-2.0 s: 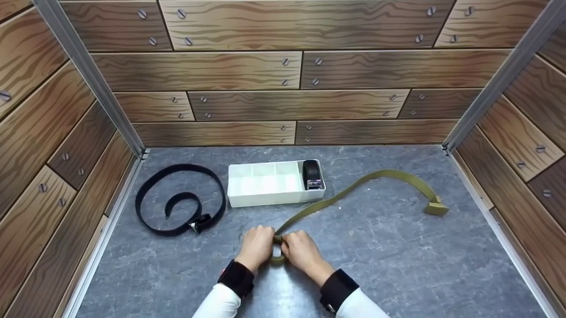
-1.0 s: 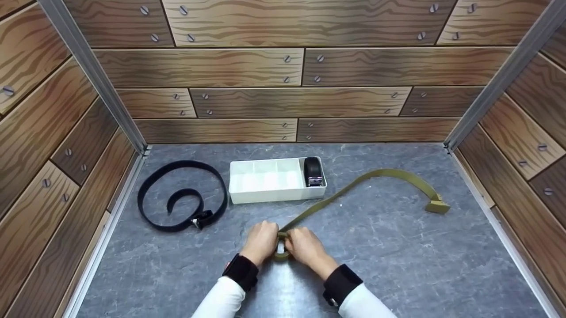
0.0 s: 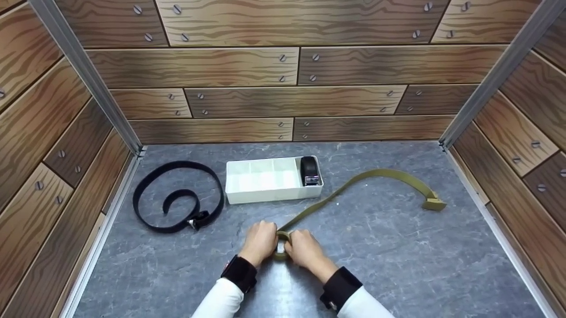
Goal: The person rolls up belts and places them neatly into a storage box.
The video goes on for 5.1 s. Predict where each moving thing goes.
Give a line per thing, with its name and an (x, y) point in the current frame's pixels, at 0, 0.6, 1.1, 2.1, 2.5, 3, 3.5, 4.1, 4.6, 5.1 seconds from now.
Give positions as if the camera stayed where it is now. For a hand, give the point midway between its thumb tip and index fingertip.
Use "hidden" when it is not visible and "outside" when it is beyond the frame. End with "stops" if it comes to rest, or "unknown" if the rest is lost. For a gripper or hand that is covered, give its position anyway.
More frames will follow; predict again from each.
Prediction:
olive green canvas belt: (339, 192) (337, 194) (334, 201) (332, 202) (330, 204) (328, 205) (326, 206) (322, 208) (319, 209) (316, 211)
left hand: (282, 237) (282, 237) (285, 239) (284, 235) (290, 235) stops
right hand: (297, 247) (297, 243) (295, 242) (295, 232) (294, 232) (299, 236) (298, 232) (296, 233) (300, 234) (302, 234)

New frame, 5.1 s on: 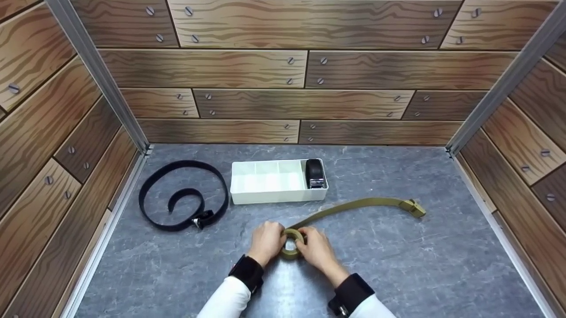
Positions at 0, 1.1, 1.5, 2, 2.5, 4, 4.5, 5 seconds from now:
olive green canvas belt: (320, 214) (314, 216) (311, 217) (309, 218) (305, 220) (295, 232) (299, 250) (296, 234)

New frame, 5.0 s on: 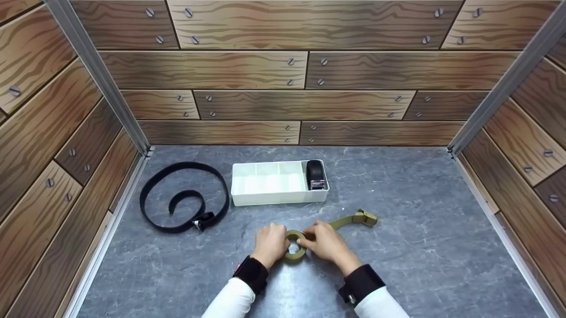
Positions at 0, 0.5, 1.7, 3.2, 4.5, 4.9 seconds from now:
olive green canvas belt: (297, 236) (297, 242) (298, 240) (300, 247) (294, 243) (291, 238)
left hand: (292, 242) (296, 244) (294, 244) (293, 244) (286, 237) (285, 229)
right hand: (308, 240) (304, 241) (311, 244) (312, 234) (306, 251) (304, 239)

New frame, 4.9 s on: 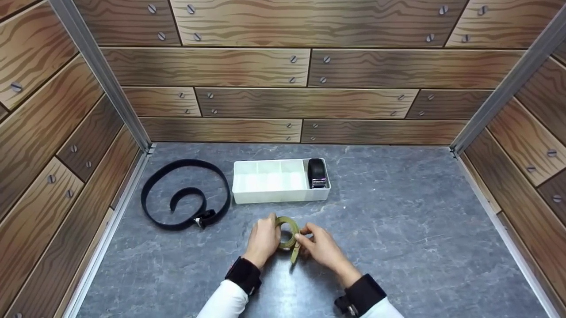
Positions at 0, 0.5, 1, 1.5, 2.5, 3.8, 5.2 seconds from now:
olive green canvas belt: (292, 236) (292, 223) (293, 224) (297, 224) (305, 190) (311, 176) (317, 179)
white divided storage box: (281, 181) (281, 181) (281, 181) (281, 181) (283, 181) (304, 187) (304, 185)
left hand: (286, 227) (288, 215) (290, 216) (293, 210) (272, 204) (291, 211) (266, 206)
right hand: (305, 238) (302, 221) (302, 225) (310, 221) (317, 188) (319, 179) (312, 201)

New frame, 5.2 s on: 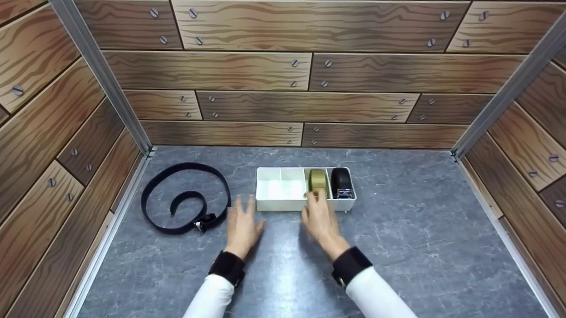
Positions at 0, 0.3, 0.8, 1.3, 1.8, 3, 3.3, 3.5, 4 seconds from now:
long black belt: (180, 167) (180, 167) (186, 173) (204, 184) (214, 189) (291, 209) (305, 209) (314, 209) (317, 209)
left hand: (267, 210) (244, 214) (254, 229) (281, 255) (239, 218) (257, 259) (263, 271) (269, 271) (278, 264)
right hand: (313, 205) (302, 226) (295, 238) (289, 241) (295, 262) (369, 261) (385, 251) (396, 245) (395, 250)

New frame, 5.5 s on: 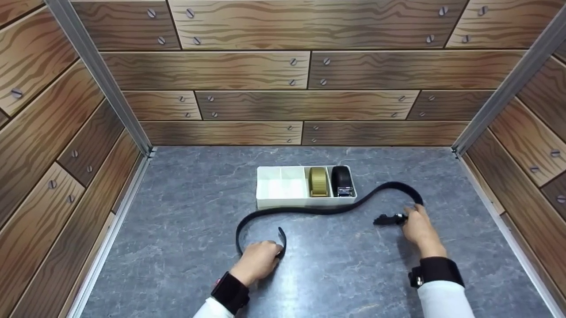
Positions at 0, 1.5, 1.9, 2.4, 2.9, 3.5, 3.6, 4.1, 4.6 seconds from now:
long black belt: (327, 211) (339, 208) (341, 208) (346, 207) stops
left hand: (286, 260) (259, 240) (265, 241) (278, 240) (281, 245) (281, 243) stops
right hand: (410, 218) (295, 242) (292, 247) (288, 246) (290, 242) (295, 238) (295, 238) (289, 239) (286, 239)

